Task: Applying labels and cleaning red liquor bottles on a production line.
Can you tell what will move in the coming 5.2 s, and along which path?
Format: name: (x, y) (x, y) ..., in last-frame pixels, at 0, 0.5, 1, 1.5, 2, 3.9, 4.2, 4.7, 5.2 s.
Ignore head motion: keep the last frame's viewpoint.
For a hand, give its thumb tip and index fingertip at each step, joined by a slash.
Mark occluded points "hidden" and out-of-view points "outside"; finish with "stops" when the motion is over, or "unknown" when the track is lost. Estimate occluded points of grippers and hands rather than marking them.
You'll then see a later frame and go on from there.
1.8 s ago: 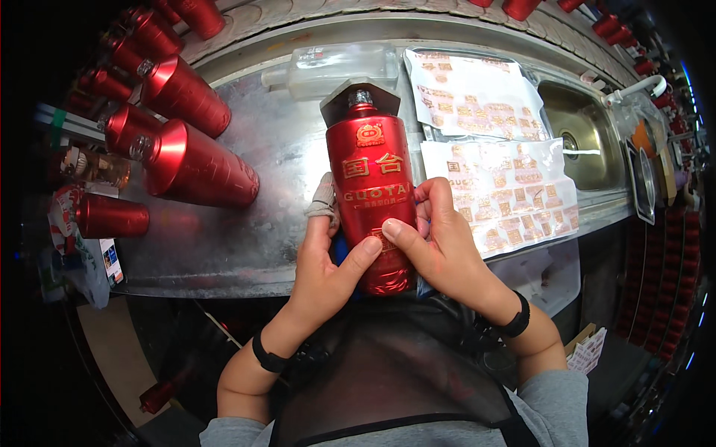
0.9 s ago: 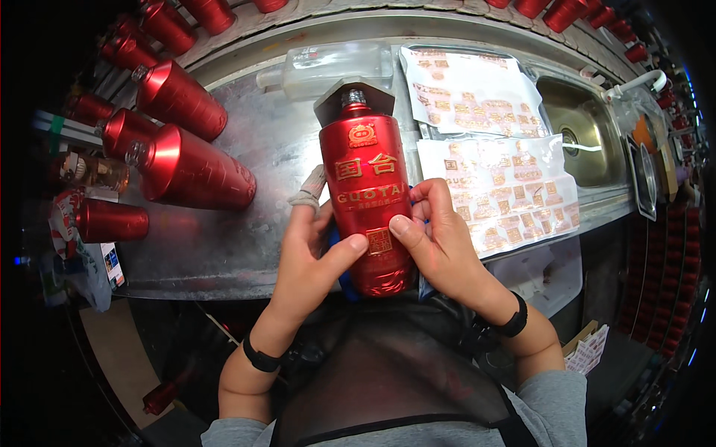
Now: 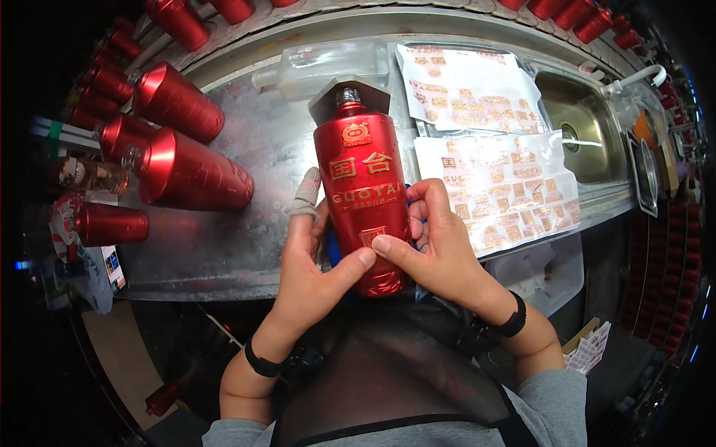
left hand: (370, 250)/(317, 171) (357, 230)/(320, 177) (297, 258)/(289, 186) (310, 273)/(300, 177) (322, 277)/(306, 175) (356, 238)/(333, 176) (345, 243)/(310, 181) (369, 253)/(317, 175) (360, 237)/(318, 170)
right hand: (378, 238)/(412, 197) (385, 228)/(413, 196) (394, 221)/(413, 199) (393, 222)/(411, 197) (391, 221)/(409, 197) (374, 243)/(415, 188) (379, 233)/(414, 187) (380, 227)/(413, 188) (387, 234)/(411, 190)

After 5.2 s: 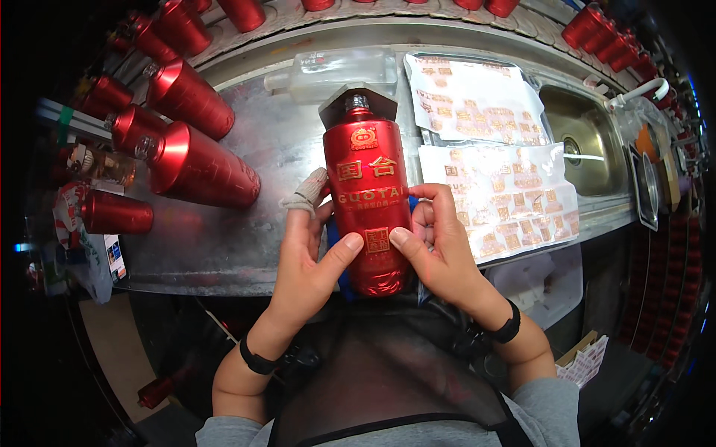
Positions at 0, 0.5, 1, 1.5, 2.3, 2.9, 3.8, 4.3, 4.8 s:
small blue squeegee card: hidden hidden hidden hidden hidden hidden (444, 227) (406, 281) (411, 267)
left hand: (362, 237)/(324, 172) (368, 228)/(320, 170) (354, 224)/(312, 176) (372, 248)/(313, 176) (381, 256)/(320, 176) (367, 266)/(322, 187) unknown
right hand: (389, 237)/(414, 195) (399, 223)/(414, 193) (393, 224)/(413, 193) (389, 239)/(412, 192) (385, 256)/(411, 196) (396, 248)/(406, 198) (444, 226)/(450, 197) (423, 298)/(411, 296) (409, 265)/(422, 244)

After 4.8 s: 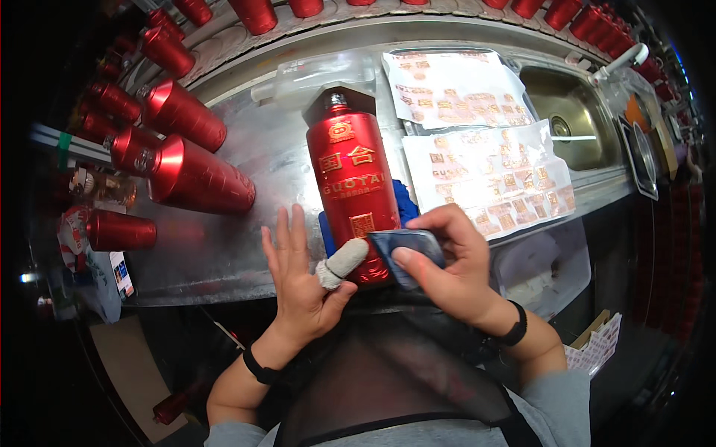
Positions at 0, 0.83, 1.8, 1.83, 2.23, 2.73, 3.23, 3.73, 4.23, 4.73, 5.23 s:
red liquor bottle with gold lettering and square seal: (354, 190) (361, 190) (355, 191) (358, 190) (353, 194) (344, 192) (351, 194) (176, 390) (178, 426) (189, 422) (178, 426)
small blue squeegee card: (405, 253) (440, 245) (413, 247) (424, 238) (404, 250) (441, 228) hidden hidden hidden hidden hidden
left hand: (358, 280)/(357, 242) (372, 281)/(376, 248) (363, 263)/(366, 219) (367, 259)/(372, 217) (339, 282)/(344, 250) (274, 155)/(295, 146) (341, 102)/(355, 122) (132, 377)/(133, 359) (166, 434)/(173, 439) (171, 421)/(180, 426) (152, 419)/(158, 422)
right hand: (403, 251)/(414, 229) (434, 239)/(443, 222) (399, 262)/(400, 244) (408, 248)/(412, 232) (396, 242)/(403, 224) (431, 223)/(427, 211) (383, 268)/(392, 201) (351, 305)/(304, 249) (384, 185)/(359, 138) (392, 173)/(360, 124) (385, 219)/(373, 166)

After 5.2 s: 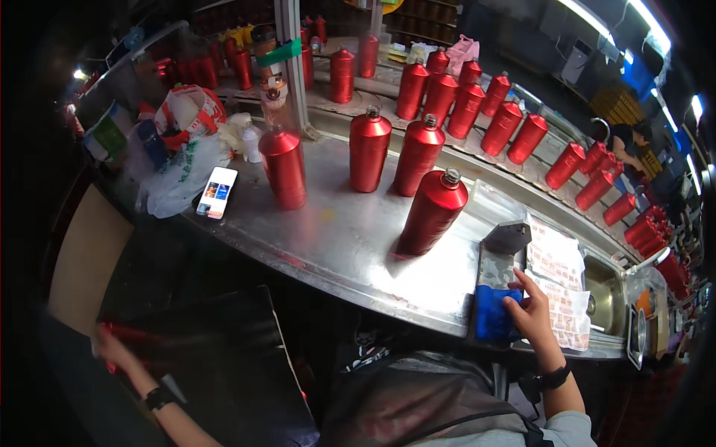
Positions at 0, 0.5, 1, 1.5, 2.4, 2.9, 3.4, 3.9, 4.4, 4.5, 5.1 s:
red liquor bottle: (284, 168) (289, 170) (302, 217) (512, 284) (496, 298) (497, 282) (488, 285) (486, 285) (497, 287) stops
small blue squeegee card: hidden hidden hidden hidden hidden hidden (562, 324) (582, 326) (592, 326) (596, 316) (555, 285)
clear decal with gold lettering: hidden hidden hidden hidden hidden (591, 282) (572, 297) (576, 305) (587, 316) (590, 305) (555, 258)
left hand: (100, 322)/(100, 329) (287, 121)/(260, 124) (280, 183)/(275, 178) (499, 212)/(480, 220) (528, 280)/(505, 266) (522, 278)/(504, 231) (505, 279)/(491, 259) (501, 278)/(483, 263) (514, 282)/(493, 242) (513, 283)/(491, 244) (503, 264)/(493, 245)
right hand: (506, 303)/(515, 272) (517, 320)/(528, 292) (512, 291)/(516, 262) (501, 333)/(518, 282) (497, 342)/(533, 292) (498, 337)/(522, 290) (564, 300)/(573, 291) (584, 303)/(584, 306) (591, 307)/(592, 309) (598, 296)/(599, 298) (540, 271)/(541, 268)

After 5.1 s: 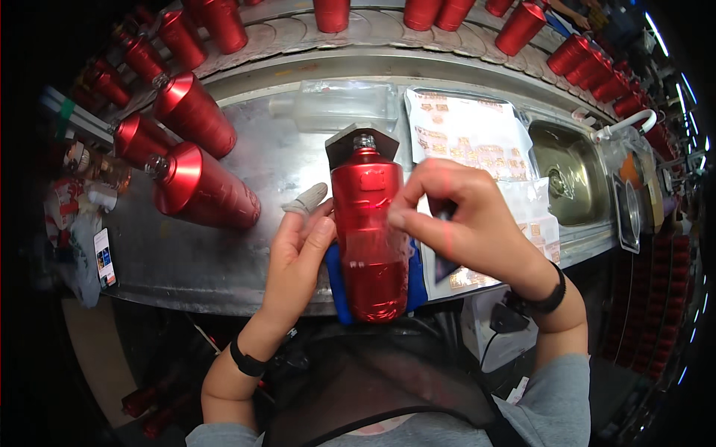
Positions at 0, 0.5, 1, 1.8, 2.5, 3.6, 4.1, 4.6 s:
small blue squeegee card: (445, 240) (422, 225) (420, 225) hidden hidden hidden hidden hidden
clear decal with gold lettering: (375, 240) (370, 210) (374, 207) (375, 206) (373, 203) (373, 202) (371, 210) (372, 211)
left hand: (334, 222)/(325, 183) (368, 226)/(336, 180) (366, 224)/(337, 182) (363, 242)/(332, 190) (361, 233)/(343, 199) (361, 183)/(339, 158) (350, 197)/(333, 172) (355, 244)/(334, 221)
right hand: (402, 221)/(407, 213) (384, 186)/(394, 178) (382, 182)/(394, 175) (391, 231)/(405, 200) (387, 188)/(404, 173) (373, 184)/(394, 172) (399, 185)/(398, 178) (391, 235)/(396, 210)

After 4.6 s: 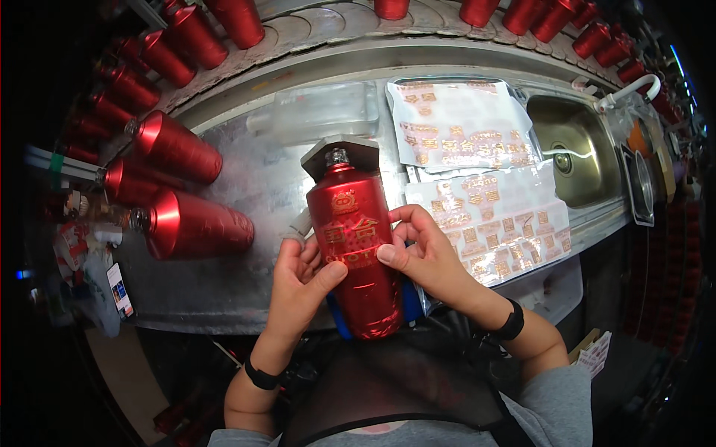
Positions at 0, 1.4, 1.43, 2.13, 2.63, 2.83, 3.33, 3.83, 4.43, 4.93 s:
small blue squeegee card: hidden hidden hidden hidden hidden (439, 229) (372, 177) (415, 170) (408, 210) (376, 296)
left hand: (343, 263)/(321, 239) (348, 228)/(322, 194) (347, 228)/(322, 194) (337, 220)/(319, 187) (337, 226)/(322, 191) (340, 228)/(318, 188) (344, 233)/(316, 192) (350, 217)/(317, 168) (353, 192)/(328, 164) (336, 251)/(321, 208)
right hand: (379, 249)/(385, 218) (366, 228)/(385, 211) (365, 227)/(386, 211) (370, 218)/(382, 208) (380, 213)/(382, 209) (433, 175)/(418, 185) (365, 175)/(369, 147) (401, 162)/(417, 141) (395, 207)/(407, 182) (392, 301)/(377, 295)

